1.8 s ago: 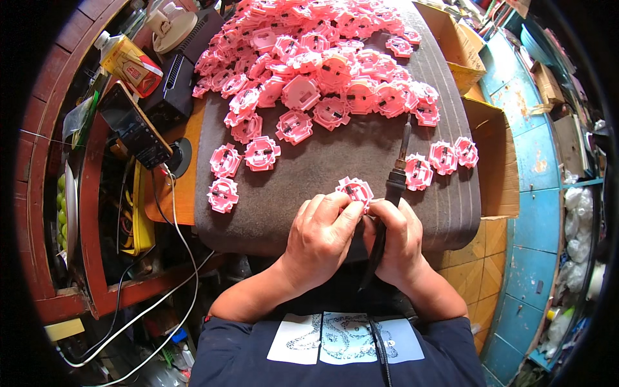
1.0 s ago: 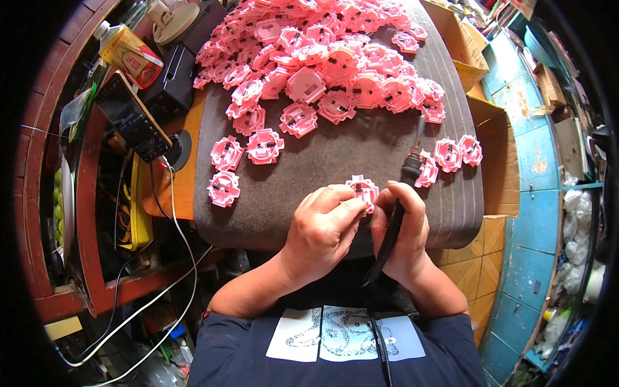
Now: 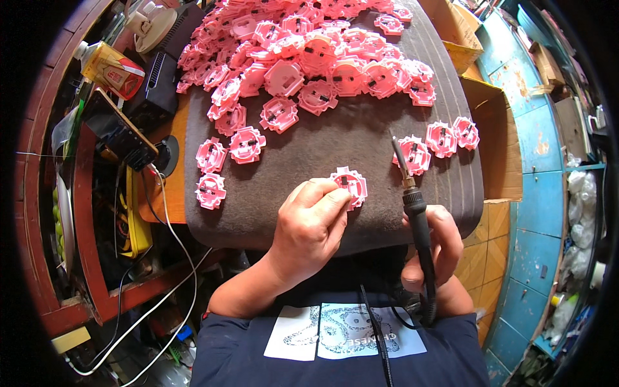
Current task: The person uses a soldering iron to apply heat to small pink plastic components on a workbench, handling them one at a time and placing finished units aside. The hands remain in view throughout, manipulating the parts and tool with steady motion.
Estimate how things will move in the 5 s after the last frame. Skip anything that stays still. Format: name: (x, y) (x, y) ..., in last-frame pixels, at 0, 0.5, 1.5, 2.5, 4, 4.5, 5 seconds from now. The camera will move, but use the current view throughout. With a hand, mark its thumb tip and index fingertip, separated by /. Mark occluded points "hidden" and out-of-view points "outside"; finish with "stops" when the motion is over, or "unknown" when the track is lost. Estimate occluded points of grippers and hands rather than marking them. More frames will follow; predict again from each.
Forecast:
black soldering iron: (414, 201) (393, 247) (414, 215) (354, 76) (398, 149) (392, 150) (386, 153)
pink plastic component: (349, 187) (349, 186) (349, 188) (348, 187) (410, 154) stops
pink plastic component: (279, 114) (279, 114) (279, 114) (279, 114) (340, 184) stops
left hand: (343, 206)/(350, 196) (342, 206)/(349, 195) (343, 206)/(348, 196) (347, 207)/(352, 196) (331, 213)/(341, 196) (336, 210)/(340, 186) (345, 208)/(349, 194)
right hand: (393, 272)/(424, 217) (395, 268)/(398, 256) (399, 250)/(418, 230) (354, 139)/(339, 112) (365, 203)/(367, 180) (363, 201)/(364, 183) (359, 205)/(363, 180)

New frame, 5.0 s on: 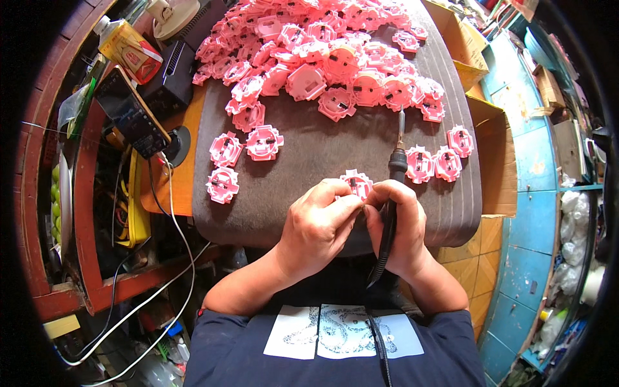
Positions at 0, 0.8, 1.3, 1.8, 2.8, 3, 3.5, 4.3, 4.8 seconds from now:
black soldering iron: (398, 163) (396, 181) (406, 244) (394, 249) (395, 247) (402, 245) (412, 195) (387, 158) (386, 157)
right hand: (367, 210)/(375, 185) (365, 223)/(371, 202) (400, 269)/(408, 251) (394, 271)/(398, 256) (396, 269)/(399, 254) (401, 267)/(407, 253) (390, 234)/(391, 214) (362, 211)/(368, 173) (361, 210)/(367, 172)

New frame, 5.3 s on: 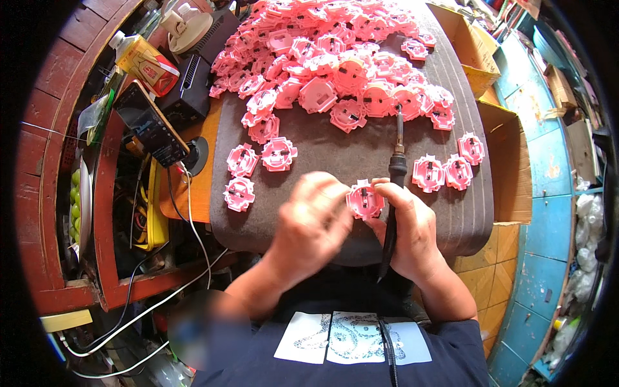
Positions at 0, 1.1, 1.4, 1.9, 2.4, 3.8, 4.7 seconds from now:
black soldering iron: (398, 166) (381, 177) (387, 168) (398, 167) (386, 188) (391, 248) (390, 248)
pink plastic component: (365, 199) (410, 172) stops
pink plastic component: (279, 154) (350, 191) stops
left hand: (347, 206)/(345, 190) (340, 219)/(349, 196) (351, 221)/(358, 201) (356, 213)/(359, 199) (350, 213)/(358, 199) (346, 209)/(349, 200) (347, 208)/(349, 199)
right hand: (372, 217)/(375, 182) (353, 223)/(353, 198) (363, 218)/(360, 188) (369, 208)/(372, 190) (361, 234)/(357, 209) (389, 271)/(394, 258) (389, 269)/(393, 255)

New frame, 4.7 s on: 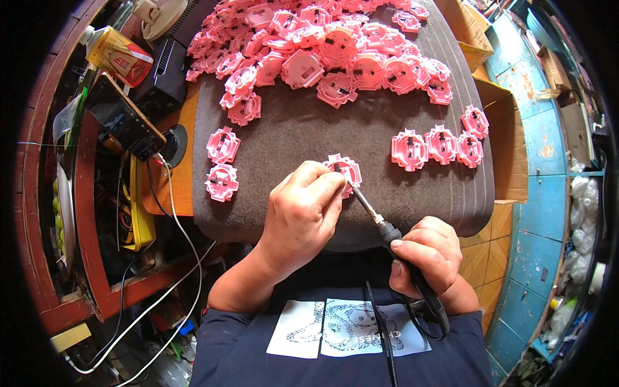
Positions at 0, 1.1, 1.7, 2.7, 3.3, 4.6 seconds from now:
black soldering iron: (389, 233) (377, 137) (374, 137) (373, 134) (422, 125) (382, 145)
pink plastic component: (342, 174) (342, 174) (340, 173) (342, 175) (378, 158) (435, 129)
pink plastic component: (221, 182) (221, 182) (221, 182) (221, 182) (242, 183) (342, 172)
right hand: (389, 255)/(393, 242) (351, 199)/(353, 158) (354, 198)/(351, 158) (353, 196)/(352, 156) (388, 173)/(401, 136) (363, 198)/(359, 169)

